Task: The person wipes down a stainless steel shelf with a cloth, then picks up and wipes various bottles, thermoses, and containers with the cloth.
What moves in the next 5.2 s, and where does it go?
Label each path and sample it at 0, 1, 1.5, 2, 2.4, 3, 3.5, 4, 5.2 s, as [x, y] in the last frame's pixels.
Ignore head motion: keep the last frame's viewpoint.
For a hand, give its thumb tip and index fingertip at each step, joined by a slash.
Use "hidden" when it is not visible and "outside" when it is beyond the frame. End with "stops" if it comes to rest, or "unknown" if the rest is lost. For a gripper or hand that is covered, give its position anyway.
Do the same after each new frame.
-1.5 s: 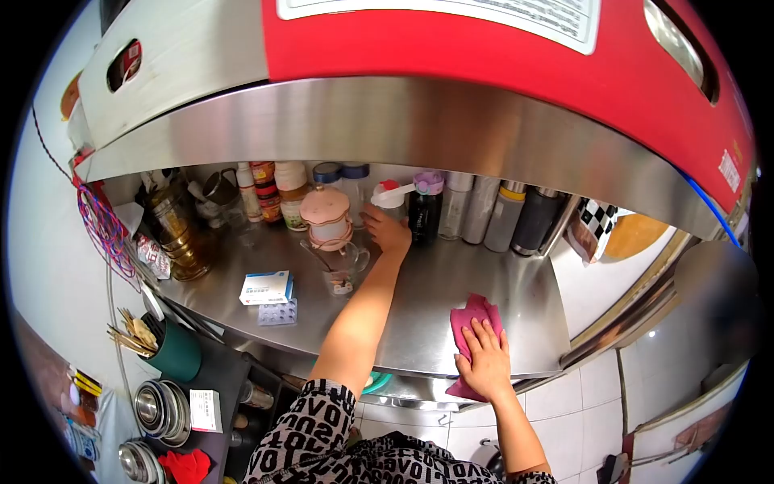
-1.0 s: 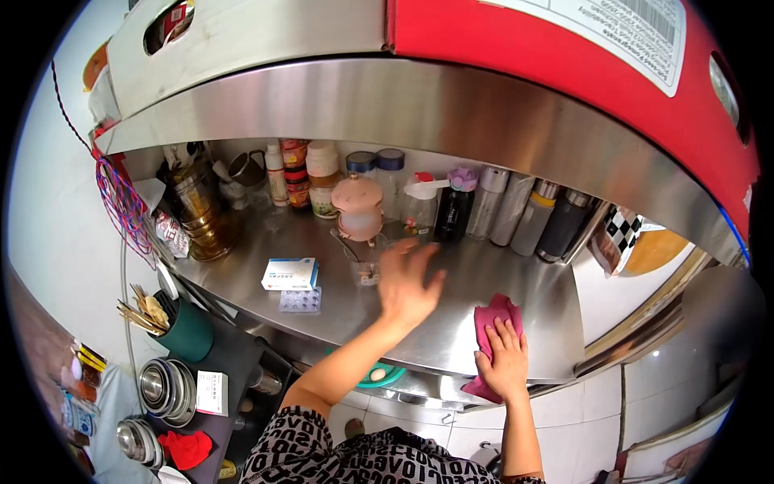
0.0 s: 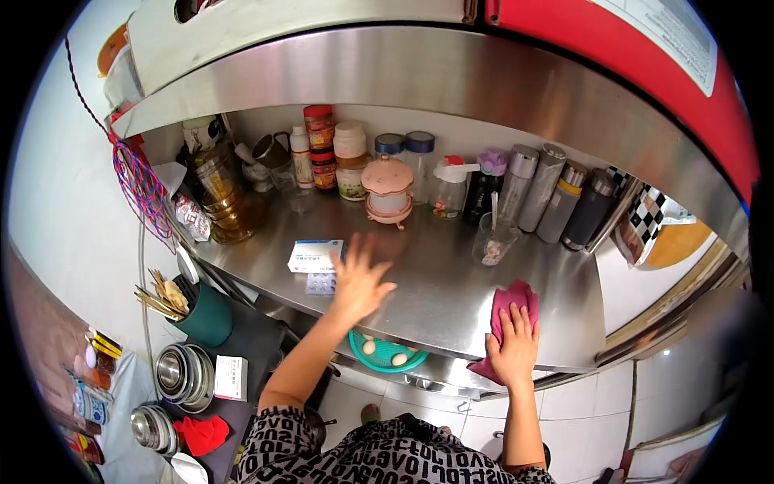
magenta cleaning cloth: [512, 321] [505, 321] [472, 289] [433, 285] [455, 284] [456, 289] [453, 286] [507, 339] [546, 351]
pink lidded ornate container: [387, 191] [391, 195] [429, 274] [417, 272] [423, 290] [425, 281] [425, 273] [444, 289] [562, 278]
left hand: [393, 288]/[389, 265] [409, 211]/[386, 185] [444, 304]/[428, 265] [440, 296]/[426, 261] [435, 325]/[428, 284] [437, 315]/[427, 281] [437, 303]/[430, 274] [439, 313]/[445, 274] [545, 311]/[542, 262]
right hand: [490, 337]/[505, 312] [490, 332]/[502, 313] [487, 279]/[491, 255] [437, 288]/[449, 256] [404, 235]/[402, 260] [453, 294]/[472, 264] [432, 324]/[428, 308] [532, 325]/[533, 318] [567, 337]/[568, 330]

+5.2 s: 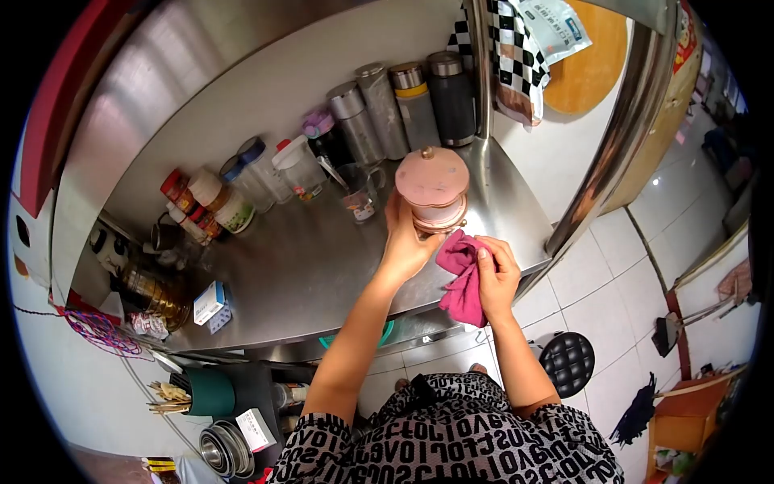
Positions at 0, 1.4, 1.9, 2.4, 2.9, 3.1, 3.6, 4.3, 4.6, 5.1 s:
magenta cleaning cloth: [462, 277] [416, 274] [413, 274] [410, 274] [410, 281] [405, 282] [313, 240] [328, 279] stops
clear bottle with red and white lid: [299, 169] [299, 169] [291, 191] [289, 246] [301, 231] [301, 227] [314, 237] [290, 193] [299, 165] [303, 172]
left hand: [444, 233]/[407, 187] [286, 186]/[262, 172] [274, 167]/[263, 167] [234, 229]/[238, 219] [316, 260]/[270, 215] [318, 249]/[267, 212] [329, 263]/[291, 226] [307, 205]/[261, 186] [317, 177]/[265, 163] [254, 147]/[230, 137]
right hand: [480, 250]/[478, 241] [416, 279]/[408, 261] unknown

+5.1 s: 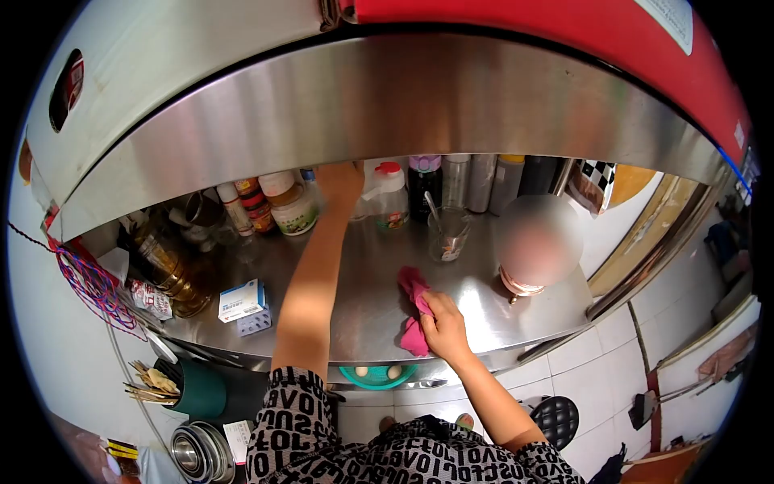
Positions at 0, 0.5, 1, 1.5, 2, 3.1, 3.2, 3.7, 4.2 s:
magenta cleaning cloth: [415, 310] [405, 315] [361, 261] [342, 301] [344, 276] [414, 308] [415, 308] [407, 300] [373, 306]
clear bottle with dark blue lid: [356, 196] [343, 193] [270, 289] [264, 306] [236, 291] stops
clear bottle with blue-rimmed steel lid: [310, 178] [310, 178] [310, 178] [310, 178] [310, 178] hidden hidden [329, 220] [328, 320]
left hand: [358, 156]/[336, 135] [358, 187]/[341, 162] [291, 291]/[250, 269] [288, 311]/[244, 293] [250, 290]/[219, 277] [330, 186]/[316, 172] [337, 176]/[319, 155] [347, 228]/[322, 201] [360, 332]/[303, 295]
right hand: [426, 315]/[425, 295] [415, 326]/[413, 306] [334, 258]/[348, 236] [312, 309]/[312, 281] [321, 278]/[322, 256] [400, 316]/[398, 291] [398, 317]/[396, 291] [389, 307]/[385, 280] [383, 281]/[378, 271]

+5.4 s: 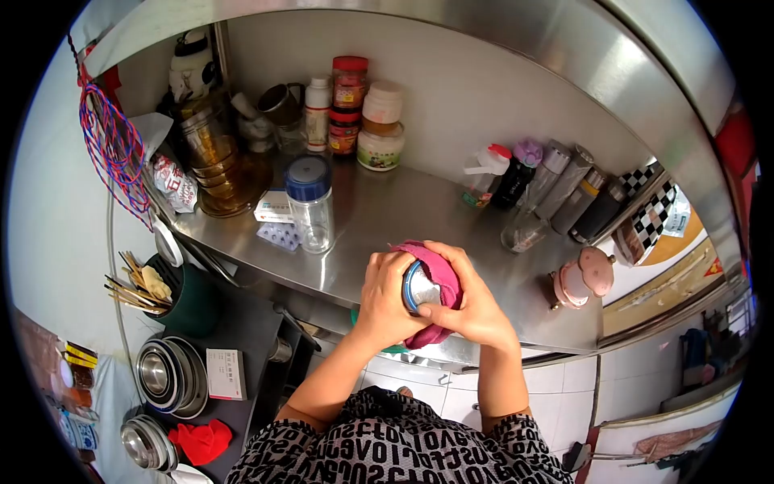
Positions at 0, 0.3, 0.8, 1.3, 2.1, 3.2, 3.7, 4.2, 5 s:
magenta cleaning cloth: [438, 284] [450, 288] [446, 285] [449, 283] [441, 279] [438, 287] [418, 265] [409, 259] [421, 290]
clear bottle with blue-rimmed steel lid: [415, 287] [427, 291] [421, 291] [424, 289] [414, 283] [420, 299] [405, 286] [401, 256] [404, 273]
left hand: [438, 305]/[416, 252] [448, 303]/[429, 257] [446, 299]/[422, 259] [442, 295]/[424, 258] [432, 296]/[414, 250] [433, 309]/[428, 265] [424, 303]/[421, 247] [417, 291]/[408, 233] [426, 278]/[408, 235]
right hand: [420, 309]/[426, 247] [429, 305]/[435, 251] [427, 308]/[430, 250] [434, 303]/[433, 253] [425, 306]/[427, 242] [436, 296]/[441, 257] [420, 290]/[419, 279] [411, 292]/[409, 285] [411, 266]/[420, 230]

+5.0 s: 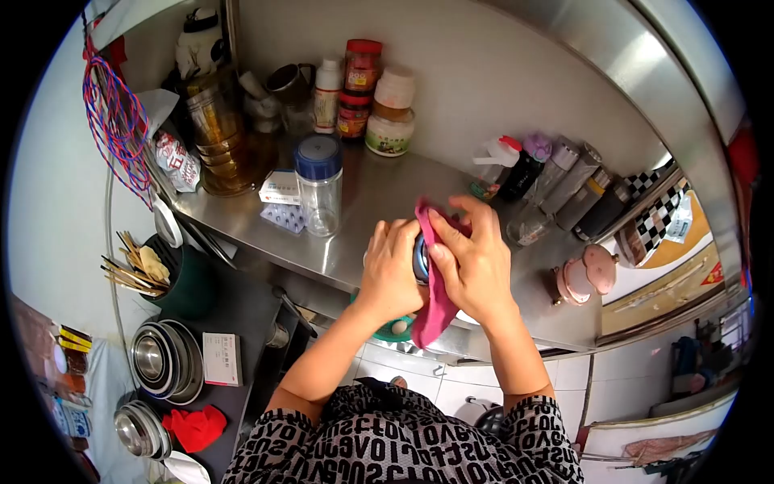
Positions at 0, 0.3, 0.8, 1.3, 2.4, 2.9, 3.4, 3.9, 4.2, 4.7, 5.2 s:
magenta cleaning cloth: [435, 276] [438, 256] [439, 290] [440, 288] [320, 373] [243, 424] [206, 411] [214, 412] [207, 408] stops
clear bottle with blue-rimmed steel lid: [418, 258] [418, 260] [421, 250] [426, 260] [312, 381] [219, 410] [194, 409] stops
left hand: [437, 265]/[423, 220] [443, 264]/[428, 223] [441, 260]/[420, 220] [446, 267]/[435, 225] [333, 373]/[297, 355] [237, 411]/[199, 404] [214, 418]/[173, 397] [181, 402]/[184, 393] stops
right hand: [426, 252]/[436, 215] [419, 284]/[438, 236] [435, 250]/[445, 218] [447, 245]/[450, 240] [320, 374]/[318, 369] [229, 409]/[228, 404] [195, 395]/[193, 391] stops

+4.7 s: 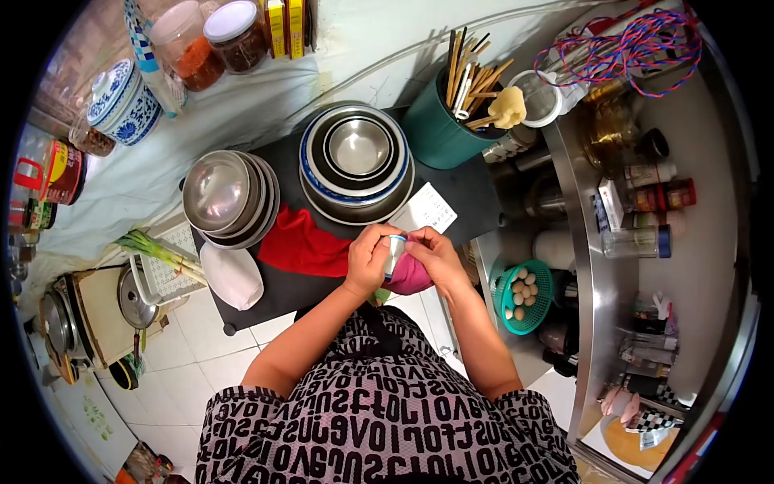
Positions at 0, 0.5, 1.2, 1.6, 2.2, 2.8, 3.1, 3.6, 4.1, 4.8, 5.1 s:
magenta cleaning cloth: [409, 272] [408, 268] [409, 267] [410, 267] [409, 272] [405, 268] [399, 251] [396, 269] [397, 272] [402, 276] [403, 275]
left hand: [388, 239]/[396, 233] [386, 240]/[394, 233] [388, 241]/[396, 235] [389, 240]/[396, 234] [390, 242]/[397, 235] [376, 239]/[383, 224] [378, 239]/[381, 219] [379, 238]/[382, 215] [386, 234]/[387, 213] [373, 202]/[373, 203] [394, 227]/[395, 223]

